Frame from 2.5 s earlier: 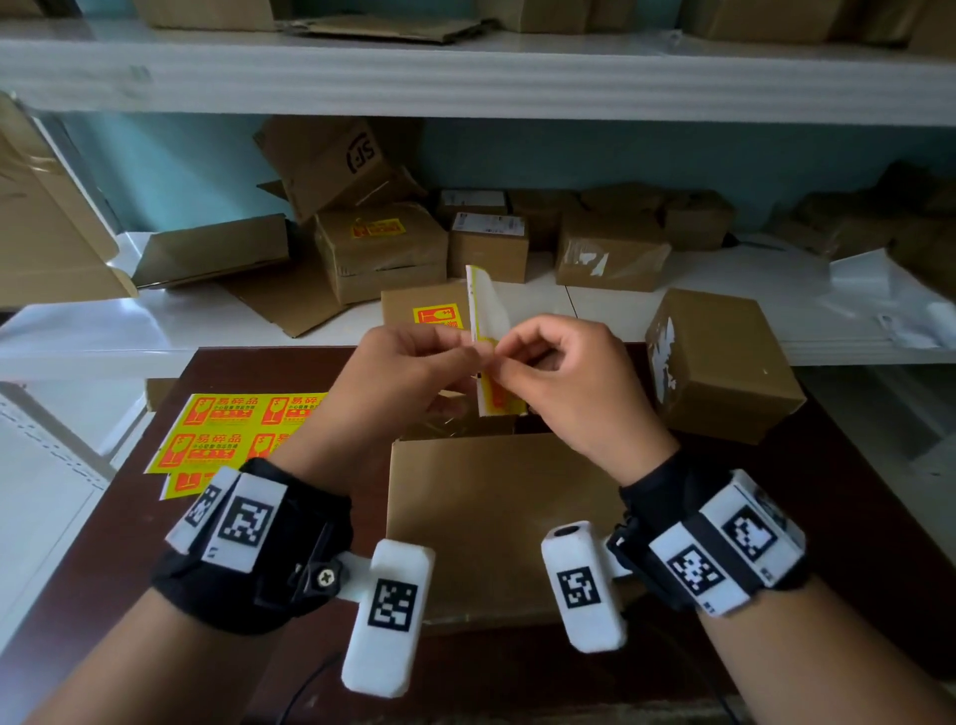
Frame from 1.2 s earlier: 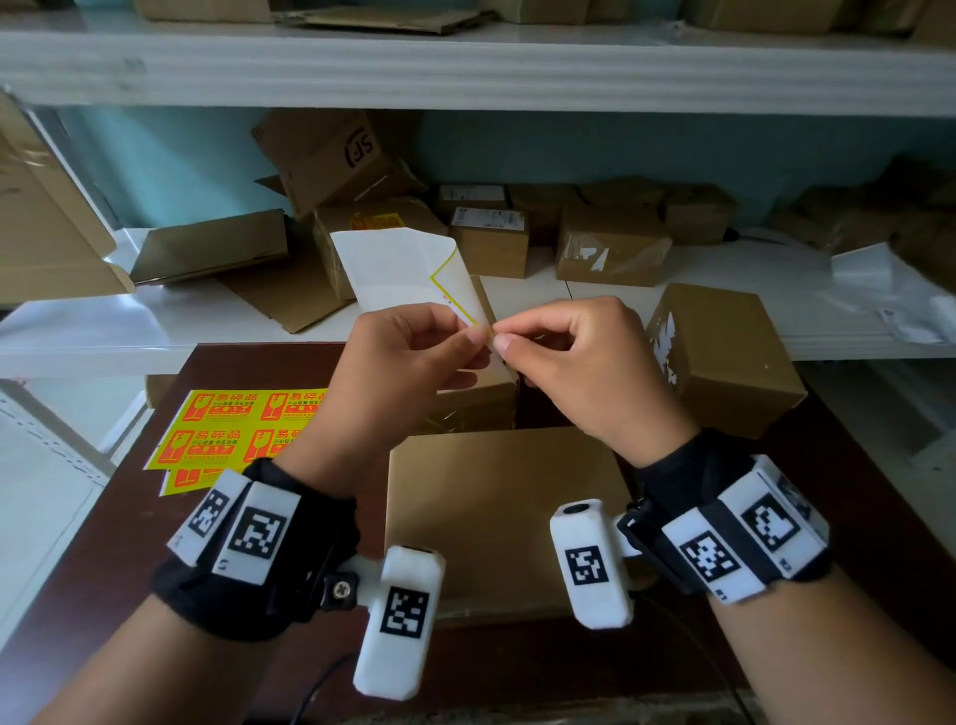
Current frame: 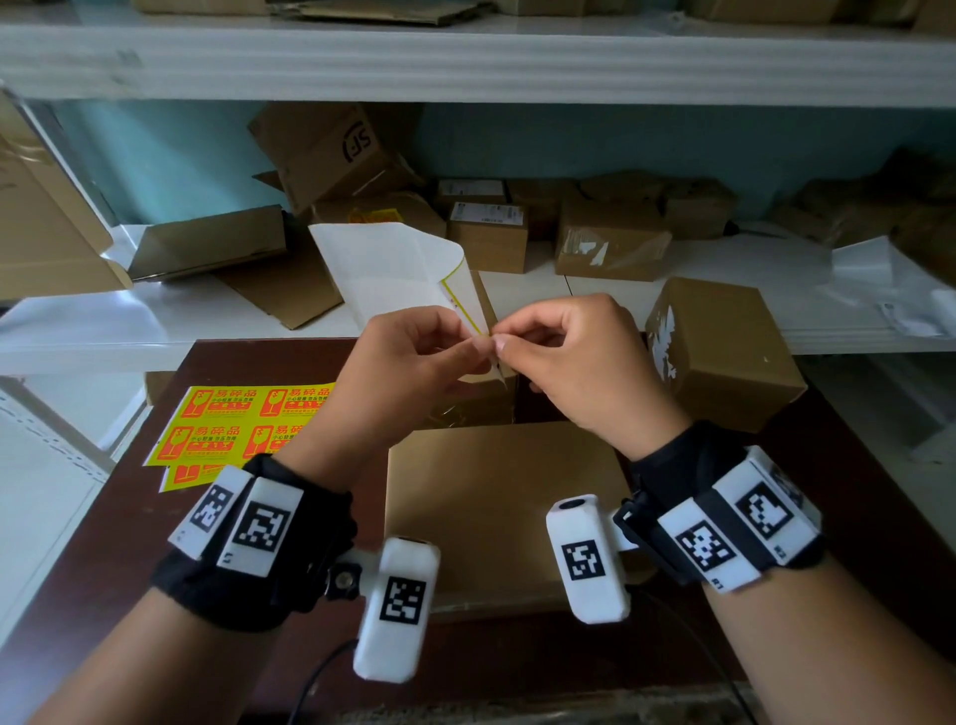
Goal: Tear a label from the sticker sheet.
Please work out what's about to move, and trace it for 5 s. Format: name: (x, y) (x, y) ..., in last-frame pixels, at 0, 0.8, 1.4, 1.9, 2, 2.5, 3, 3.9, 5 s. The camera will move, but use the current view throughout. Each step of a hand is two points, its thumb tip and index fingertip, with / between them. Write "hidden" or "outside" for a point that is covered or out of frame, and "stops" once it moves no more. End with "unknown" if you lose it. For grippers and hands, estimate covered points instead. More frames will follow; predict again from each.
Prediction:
white sticker backing sheet with yellow borders: (406, 280) (461, 287) (464, 294) (459, 299) (458, 299) (457, 301) (450, 296) (433, 294) (429, 309)
yellow and red fragile label: hidden hidden (492, 358) (502, 345) (504, 343) (511, 338) (515, 330) (525, 321) (493, 362)
left hand: (485, 340)/(484, 353) (499, 342)/(480, 348) (480, 342)/(478, 346) (460, 335)/(467, 332) (456, 334)/(467, 330) (445, 328)/(457, 323) (432, 320)/(442, 317) (401, 323)/(412, 324) (371, 348)/(381, 354)
right hand: (495, 332)/(485, 337) (493, 333)/(486, 335) (501, 327)/(494, 334) (521, 315)/(512, 325) (524, 314)/(513, 325) (536, 310)/(524, 317) (545, 304)/(535, 312) (566, 293)/(555, 300) (531, 336)/(524, 351)

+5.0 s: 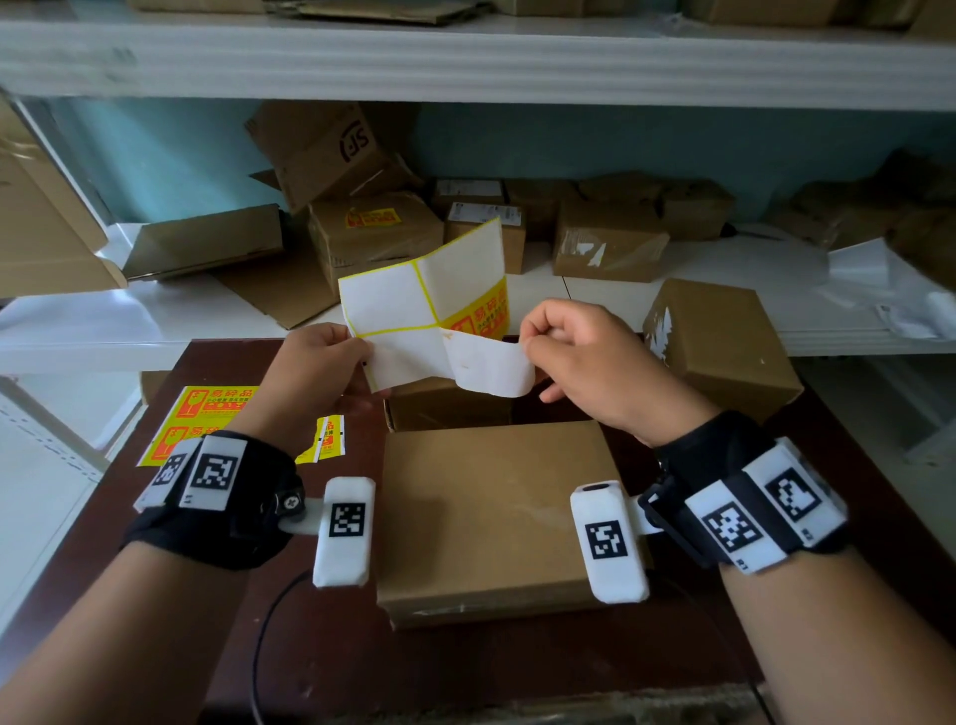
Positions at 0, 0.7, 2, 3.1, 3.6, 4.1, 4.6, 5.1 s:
white sticker backing sheet with yellow borders: (426, 309) (420, 310) (517, 403) (482, 401) (495, 381) (518, 380) (540, 359) (525, 335)
yellow and red fragile label: (490, 363) (508, 349) (497, 361) (449, 312) (400, 283) (445, 306) (459, 314) (462, 317)
left hand: (368, 349)/(377, 355) (352, 348)/(367, 347) (509, 394)/(493, 313) (416, 307)/(443, 300) (382, 289)/(405, 275) (418, 309)/(445, 300) (430, 315)/(454, 301) (434, 318)/(454, 303)
right hand: (528, 337)/(520, 352) (553, 325)/(543, 341) (507, 328)/(497, 336) (488, 363)/(491, 364) (506, 366)/(509, 372) (529, 332)/(539, 357) (531, 333)/(537, 337) (535, 322)/(531, 328)

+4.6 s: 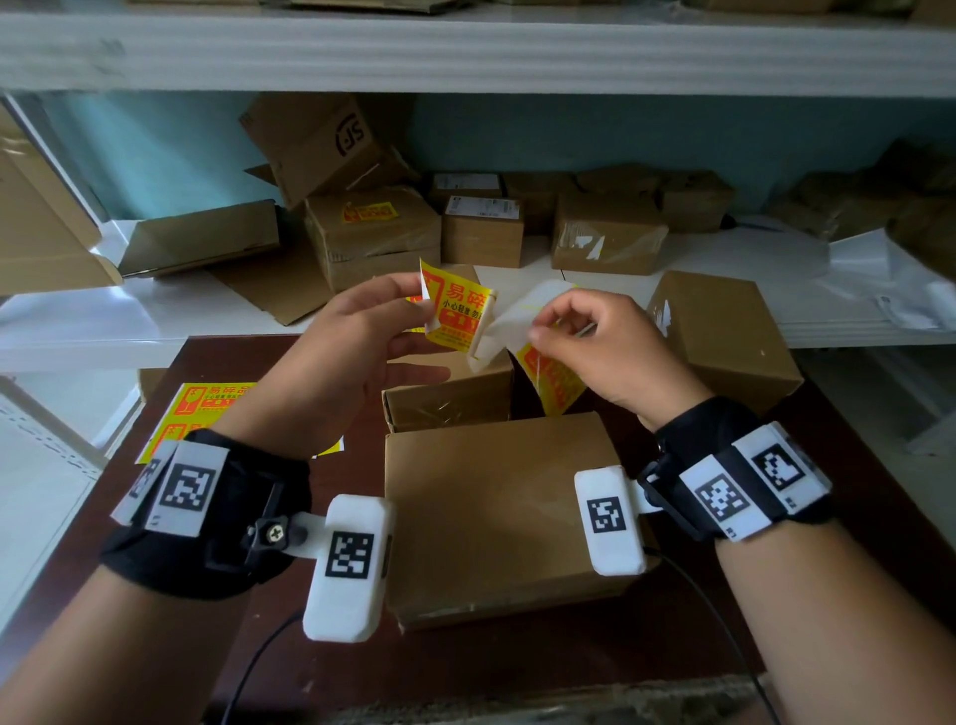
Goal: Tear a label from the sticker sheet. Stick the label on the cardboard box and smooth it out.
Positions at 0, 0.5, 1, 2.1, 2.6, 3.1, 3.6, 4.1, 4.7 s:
white sticker backing sheet with yellow borders: (538, 351) (522, 328) (516, 370) stops
yellow and red fragile label: (456, 308) (460, 311) (483, 324) (478, 345) (492, 376) (501, 444) (503, 465) (504, 473) (504, 475)
left hand: (427, 309)/(451, 295) (430, 311)/(451, 297) (454, 327)/(481, 312) (431, 339)/(451, 340) (451, 374)/(448, 342) (462, 449)/(462, 404) (466, 479)/(469, 426) (466, 488)/(471, 434) (465, 490)/(471, 436)
right hand: (529, 327)/(535, 331) (533, 315)/(529, 322) (487, 311)/(506, 315) (517, 336)/(518, 320) (527, 371)/(535, 352) (534, 437)/(547, 410) (533, 465)/(545, 431) (534, 476)/(544, 437) (530, 478)/(540, 438)

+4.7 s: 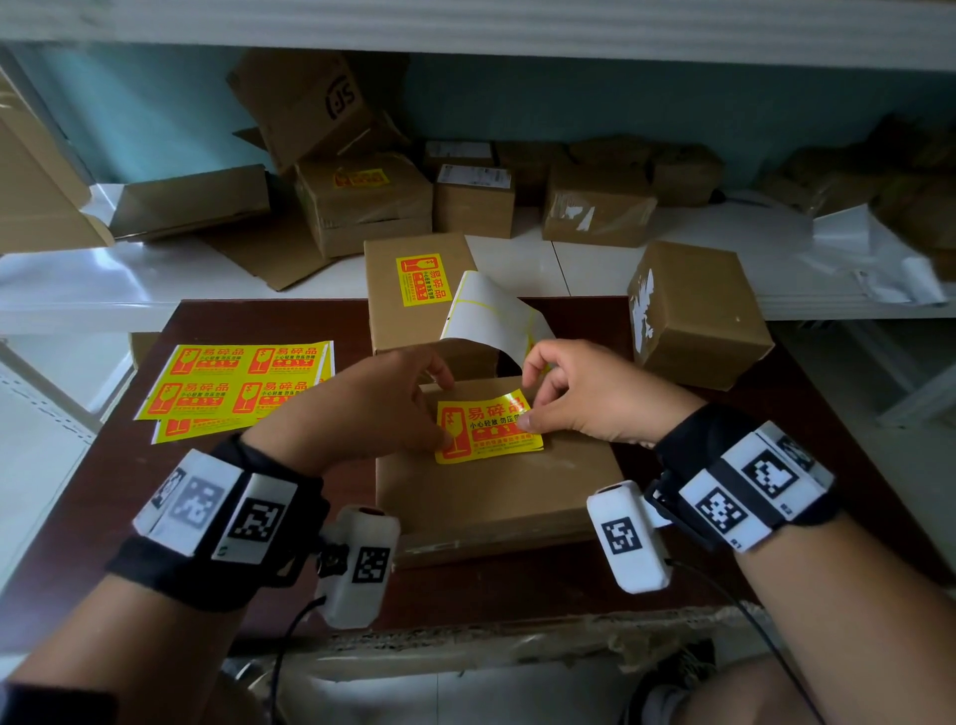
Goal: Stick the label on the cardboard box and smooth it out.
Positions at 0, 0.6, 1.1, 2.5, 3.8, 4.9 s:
yellow and red fragile label: (488, 426) (486, 429) (485, 427) (486, 425) (507, 409) (503, 431)
left hand: (451, 439)/(458, 390) (446, 440)/(448, 390) (445, 443)/(440, 400) (507, 561)/(496, 413) (391, 599)/(449, 428) (466, 590)/(494, 400)
right hand: (513, 429)/(523, 392) (511, 431)/(522, 395) (513, 435)/(530, 403) (518, 424)/(544, 399) (425, 469)/(450, 397) (490, 452)/(505, 388)

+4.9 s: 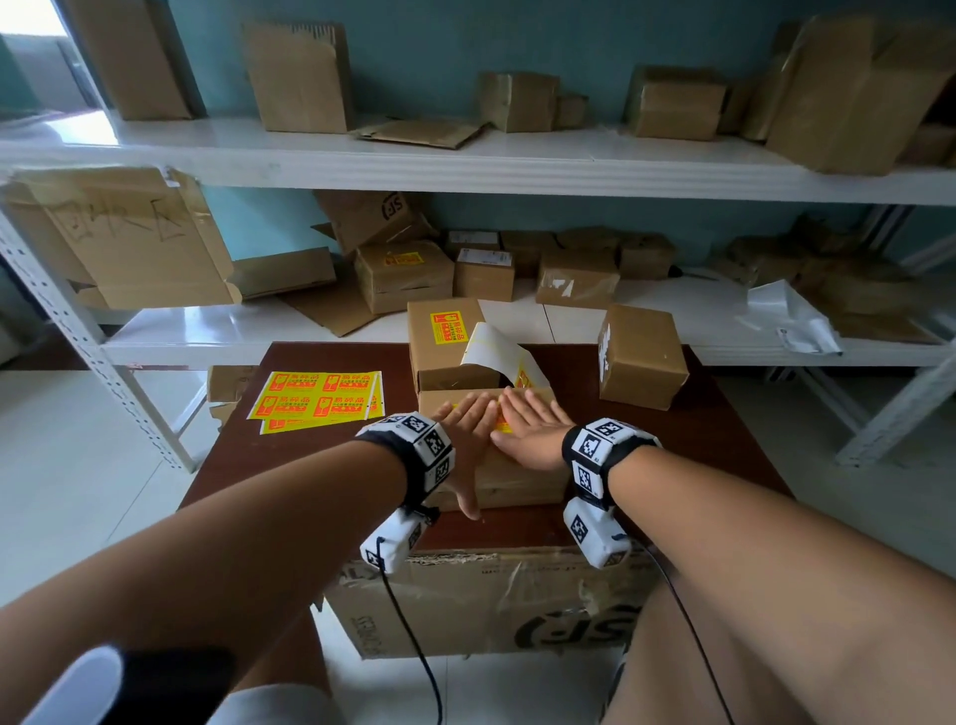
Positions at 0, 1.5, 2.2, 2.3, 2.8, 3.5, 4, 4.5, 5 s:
yellow and red fragile label: (500, 420) (494, 417) (487, 417) (488, 409) (485, 318) (468, 273) (482, 276) (475, 280) (467, 271)
flat brown cardboard box: (497, 448) (497, 448) (490, 447) (493, 434) (485, 328) (471, 281) (482, 283) (477, 287) (469, 278)
left hand: (475, 515)/(495, 401) (459, 504)/(480, 400) (482, 432)/(426, 416) (480, 441)/(428, 399) (466, 339)/(411, 289) (446, 278)/(422, 266) (458, 279)/(430, 259) (458, 287)/(421, 270) (449, 271)/(413, 257)
right hand: (492, 432)/(503, 396) (500, 429)/(508, 394) (501, 406)/(567, 397) (501, 398)/(568, 380) (501, 326)/(554, 301) (505, 279)/(542, 255) (489, 285)/(566, 251) (498, 289)/(554, 248) (519, 276)/(554, 242)

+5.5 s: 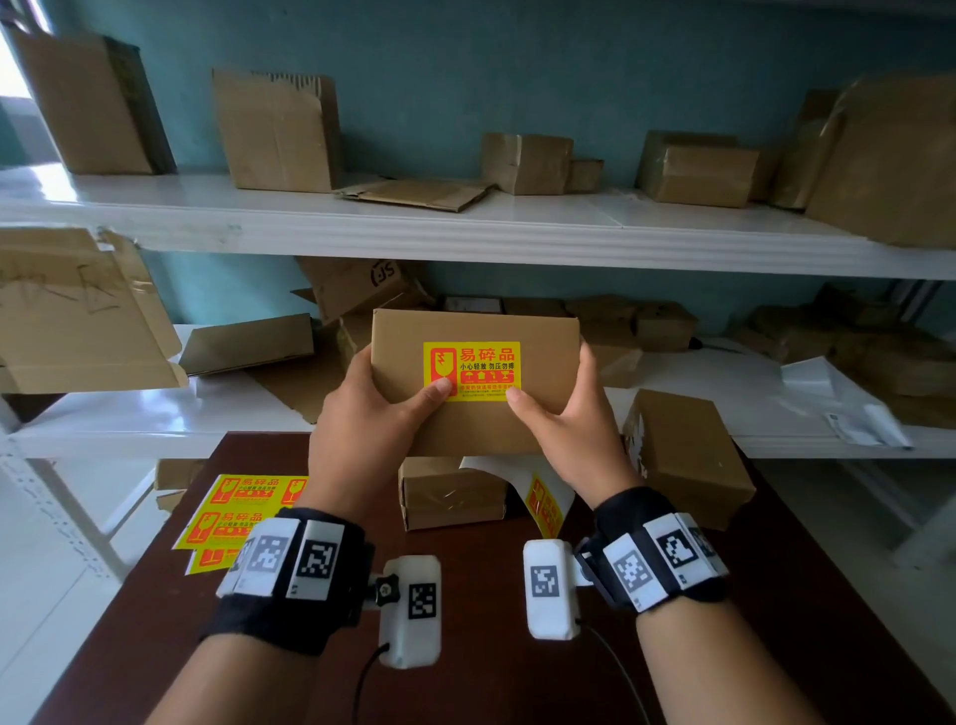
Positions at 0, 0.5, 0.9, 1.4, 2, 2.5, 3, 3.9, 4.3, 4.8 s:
yellow and red fragile label: (472, 371) (479, 381) (506, 393) (481, 389) (454, 397) (459, 397) (488, 391) (465, 394) (450, 399) (449, 397)
flat brown cardboard box: (475, 383) (483, 391) (512, 399) (487, 395) (460, 406) (467, 406) (492, 400) (471, 405) (457, 411) (456, 409)
left hand: (451, 375)/(397, 346) (457, 388)/(397, 348) (483, 405)/(415, 349) (477, 386)/(385, 332) (415, 360)/(386, 361) (393, 355)/(393, 365) (470, 377)/(408, 339) (466, 377)/(381, 340) (416, 369)/(368, 354) (400, 361)/(372, 346)
right hand: (509, 391)/(576, 334) (527, 367)/(582, 340) (530, 358)/(604, 339) (536, 360)/(582, 343) (510, 373)/(557, 354) (518, 370)/(564, 355) (498, 379)/(600, 348) (520, 377)/(566, 357) (507, 385)/(550, 361) (506, 386)/(552, 366)

